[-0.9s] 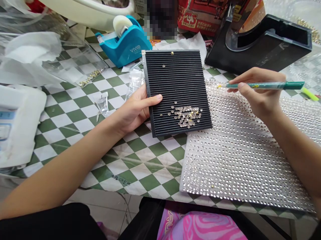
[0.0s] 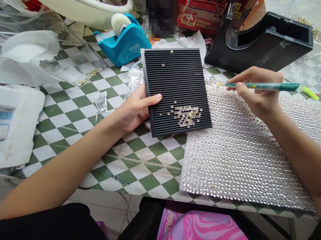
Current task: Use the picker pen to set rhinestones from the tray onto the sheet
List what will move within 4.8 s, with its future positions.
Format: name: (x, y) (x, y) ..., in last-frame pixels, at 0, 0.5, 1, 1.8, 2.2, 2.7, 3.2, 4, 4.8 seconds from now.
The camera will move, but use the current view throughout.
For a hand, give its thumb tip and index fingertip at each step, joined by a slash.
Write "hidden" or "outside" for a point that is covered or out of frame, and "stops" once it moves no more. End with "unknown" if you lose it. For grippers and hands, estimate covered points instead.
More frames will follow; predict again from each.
green picker pen with yellow tip: (259, 85) (262, 86) (267, 84) (265, 84) (266, 85) (264, 85) stops

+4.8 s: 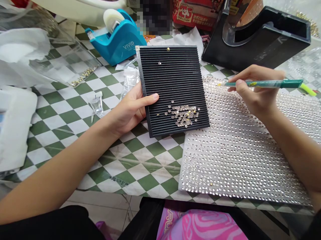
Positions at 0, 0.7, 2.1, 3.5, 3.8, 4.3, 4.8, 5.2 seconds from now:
green picker pen with yellow tip: (260, 84) (261, 86) (262, 77) (262, 72) (263, 72) (266, 75) (259, 101) (257, 105)
right hand: (236, 84)/(229, 86) (236, 85)/(229, 87) (236, 76)/(231, 84) (231, 70)/(232, 82) (233, 70)/(233, 83) (234, 72)/(232, 83) (220, 101)/(215, 103) (219, 107)/(214, 110)

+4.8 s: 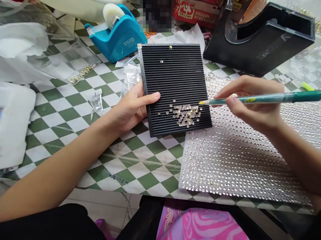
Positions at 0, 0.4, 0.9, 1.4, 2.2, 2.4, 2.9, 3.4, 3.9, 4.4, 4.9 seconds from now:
green picker pen with yellow tip: (262, 99) (260, 103) (258, 106) (255, 107) (253, 112) (253, 111) (246, 102) (258, 101) (251, 108) stops
right hand: (222, 100)/(217, 101) (221, 105)/(216, 109) (221, 108)/(215, 110) (221, 108)/(214, 111) (218, 113)/(213, 116) (219, 112)/(214, 115) (218, 106)/(216, 93) (224, 104)/(221, 105) (220, 110)/(216, 113) stops

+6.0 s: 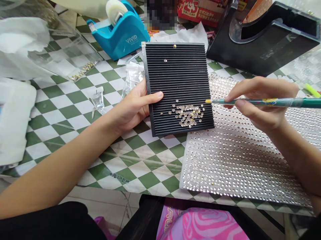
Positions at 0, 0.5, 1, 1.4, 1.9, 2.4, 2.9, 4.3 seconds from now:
green picker pen with yellow tip: (265, 102) (263, 108) (273, 90) (268, 81) (269, 81) (267, 82) (262, 100) (263, 104)
right hand: (233, 103)/(227, 105) (229, 111)/(225, 114) (246, 88)/(240, 85) (241, 82)/(235, 80) (240, 82)/(236, 81) (239, 82)/(235, 82) (230, 100)/(219, 93) (227, 105)/(216, 107)

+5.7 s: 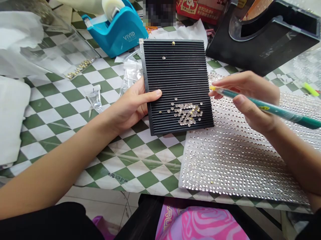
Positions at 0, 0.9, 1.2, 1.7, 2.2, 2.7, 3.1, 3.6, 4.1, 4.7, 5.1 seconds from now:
black grooved rhinestone tray: (177, 87) (177, 86) (177, 86) (177, 87) (177, 87) (177, 87) (177, 86) (177, 87) (177, 87) (180, 89) (182, 92)
green picker pen with yellow tip: (265, 107) (268, 99) (268, 99) (267, 102) (255, 111) (253, 109) (258, 106) (265, 105) (263, 104) (234, 112) (223, 114)
left hand: (168, 93)/(168, 77) (169, 93)/(168, 78) (169, 92)/(169, 77) (170, 93)/(167, 76) (167, 93)/(168, 77) (168, 92)/(169, 77) (167, 92)/(168, 76) (167, 93)/(168, 76) (168, 92)/(168, 77) (169, 94)/(170, 78) (172, 98)/(175, 82)
right hand: (229, 100)/(217, 84) (232, 101)/(219, 79) (231, 101)/(214, 84) (230, 101)/(226, 89) (217, 112)/(215, 110) (220, 110)/(215, 105) (220, 108)/(215, 107) (224, 106)/(218, 103) (221, 104)/(216, 100) (215, 114)/(204, 102) (207, 114)/(194, 112)

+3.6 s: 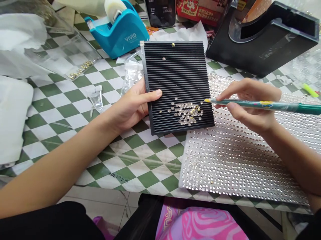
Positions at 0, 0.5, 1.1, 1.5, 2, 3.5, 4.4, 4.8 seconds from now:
black grooved rhinestone tray: (178, 87) (178, 87) (180, 89) (182, 92) stops
green picker pen with yellow tip: (264, 105) (262, 104) (234, 112) (223, 114) (225, 114) (261, 82) (245, 110) (226, 119)
left hand: (167, 93)/(168, 77) (169, 92)/(169, 78) (170, 94)/(171, 78) (172, 98)/(175, 82) (173, 99)/(175, 82) (173, 98)/(175, 84) stops
right hand: (224, 107)/(217, 104) (221, 105)/(216, 101) (215, 114)/(204, 103) (207, 115)/(194, 112) (208, 115)/(196, 110) (241, 80)/(233, 75) (220, 109)/(208, 103) (209, 119)/(196, 119)

